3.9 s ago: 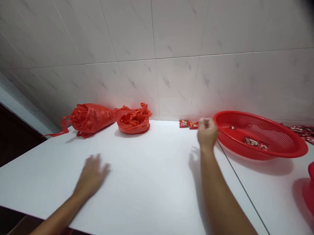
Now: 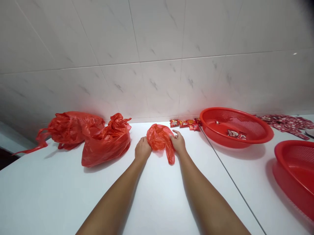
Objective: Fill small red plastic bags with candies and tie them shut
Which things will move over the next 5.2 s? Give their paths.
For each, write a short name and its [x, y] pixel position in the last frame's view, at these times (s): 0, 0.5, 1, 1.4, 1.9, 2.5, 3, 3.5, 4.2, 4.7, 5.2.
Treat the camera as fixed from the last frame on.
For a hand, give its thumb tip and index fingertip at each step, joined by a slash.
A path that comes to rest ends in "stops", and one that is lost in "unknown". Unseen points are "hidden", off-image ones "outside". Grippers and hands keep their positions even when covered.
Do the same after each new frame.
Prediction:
small red plastic bag: [160, 140] [160, 147] [159, 146] [166, 143] [164, 148] [170, 153] [167, 152] [172, 154] [170, 159] [173, 158] [170, 163]
left hand: [148, 143]/[149, 140] [151, 151]/[151, 148] [167, 166]/[172, 160] [158, 155]/[157, 153] [150, 158]/[155, 151] [158, 156]/[155, 159] [160, 162]/[159, 157] [166, 163]/[160, 167] [162, 161]/[164, 154] [163, 163]/[170, 164] [165, 170]/[160, 159]
right hand: [169, 135]/[171, 131] [166, 166]/[169, 142] [175, 148]/[174, 153] [179, 148]/[178, 150] [184, 145]/[190, 139] [195, 144]/[200, 139] [166, 168]/[159, 168] [178, 156]/[181, 157] [175, 160]/[175, 148] [176, 163]/[173, 159] [177, 178]/[177, 167]

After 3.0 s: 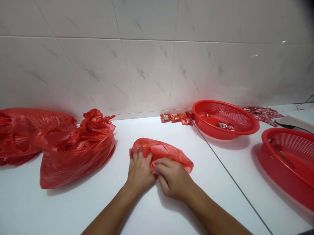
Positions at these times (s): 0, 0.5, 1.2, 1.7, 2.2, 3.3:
small red plastic bag: [162, 153] [167, 155] [166, 161] [169, 160] [165, 166] [170, 164]
left hand: [153, 166]/[152, 160] [161, 167]/[155, 172] [157, 165]/[158, 156] [158, 167]/[166, 167] [161, 175]/[153, 163] [160, 172]/[168, 167]
right hand: [164, 174]/[155, 176] [174, 156]/[176, 157] [172, 161]/[170, 148] [173, 164]/[169, 160] [176, 182]/[174, 170] [172, 178]/[172, 146]

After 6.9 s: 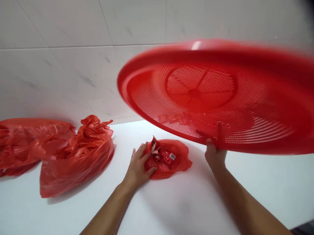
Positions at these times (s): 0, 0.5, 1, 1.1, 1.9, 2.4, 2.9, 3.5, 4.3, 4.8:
large red plastic colander: [216, 98] [298, 133] [299, 153] [296, 154] [303, 156] stops
red and gold candy packet: [155, 148] [155, 148] [155, 148] [157, 152] [150, 153] [176, 177] [175, 176] [174, 175] [180, 157] [178, 165]
left hand: [154, 166]/[154, 154] [154, 167]/[155, 158] [151, 166]/[153, 154] [152, 162]/[153, 150] [147, 155]/[142, 154] [170, 170]/[170, 175] [168, 170]/[167, 178] [170, 173]/[170, 182] [149, 160]/[150, 156] [146, 160]/[148, 154]
right hand: [207, 138]/[213, 129] [288, 147]/[279, 141] [280, 147]/[267, 145] [276, 146]/[265, 145] [194, 147]/[194, 148] [174, 164]/[185, 171] [176, 166]/[184, 174] [184, 156]/[180, 169] [183, 155]/[178, 149] [195, 150]/[195, 147]

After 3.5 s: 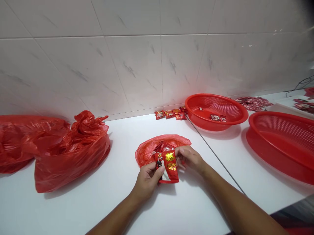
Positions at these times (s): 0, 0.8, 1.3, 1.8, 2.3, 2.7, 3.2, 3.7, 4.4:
small red plastic bag: [158, 149] [161, 158] [165, 157] [165, 154] [164, 150] [155, 142] [168, 139] [173, 142] [160, 133]
red and gold candy packet: [167, 166] [172, 149] [169, 157] [169, 157] [169, 157] [169, 157] hidden hidden hidden
left hand: [165, 166]/[165, 175] [145, 155]/[146, 151] [142, 154]/[144, 149] [136, 148]/[133, 144] [124, 128]/[120, 126] [120, 121]/[107, 109] [133, 124]/[133, 119] [132, 136]/[134, 133] [116, 118]/[120, 115]
right hand: [179, 149]/[174, 162] [178, 148]/[173, 143] [189, 143]/[190, 141] [193, 137]/[198, 142] [199, 118]/[197, 119] [188, 95]/[188, 95] [195, 103]/[196, 108] [190, 105]/[188, 93] [192, 103]/[190, 90]

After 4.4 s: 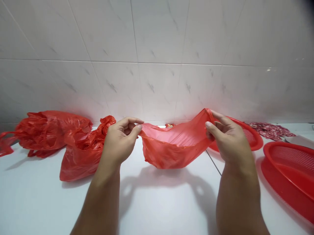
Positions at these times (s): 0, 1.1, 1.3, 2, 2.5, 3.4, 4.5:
small red plastic bag: [174, 145] [180, 147] [181, 148] [166, 184] [174, 164] [168, 168] [163, 160]
left hand: [141, 127]/[144, 124] [138, 125]/[136, 133] [138, 122]/[134, 131] [168, 141]/[167, 145] [164, 140]/[162, 147] [170, 137]/[176, 136] [138, 147]/[140, 147]
right hand: [205, 124]/[205, 111] [215, 120]/[215, 102] [217, 119]/[223, 100] [154, 156]/[168, 167] [173, 127]/[165, 141] [176, 141]/[170, 141] [176, 145]/[184, 157]

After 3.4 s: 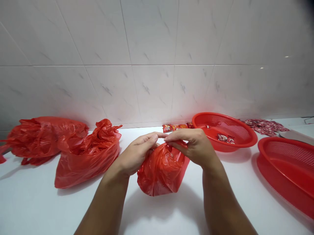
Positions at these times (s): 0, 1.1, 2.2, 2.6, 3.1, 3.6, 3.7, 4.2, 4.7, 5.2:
small red plastic bag: [162, 170] [159, 162] [177, 187] hidden hidden hidden hidden hidden hidden hidden
small red plastic bag: hidden hidden hidden hidden hidden hidden hidden [91, 122] [100, 97] [151, 172]
open red bag stuffed with plastic bags: [88, 156] [88, 156] [88, 156] [88, 156] [88, 156] [88, 156] [88, 159] [96, 142] [104, 141] [104, 141]
left hand: [163, 139]/[170, 137] [134, 149]/[136, 150] [182, 167]/[187, 160] unknown
right hand: [169, 142]/[164, 143] [172, 145]/[180, 158] [172, 134]/[187, 156] [196, 141]/[192, 142] [188, 151]/[184, 150] [190, 152]/[185, 150] [190, 153]/[185, 150] [197, 151]/[191, 149] [196, 149]/[189, 144] [179, 155]/[174, 146]

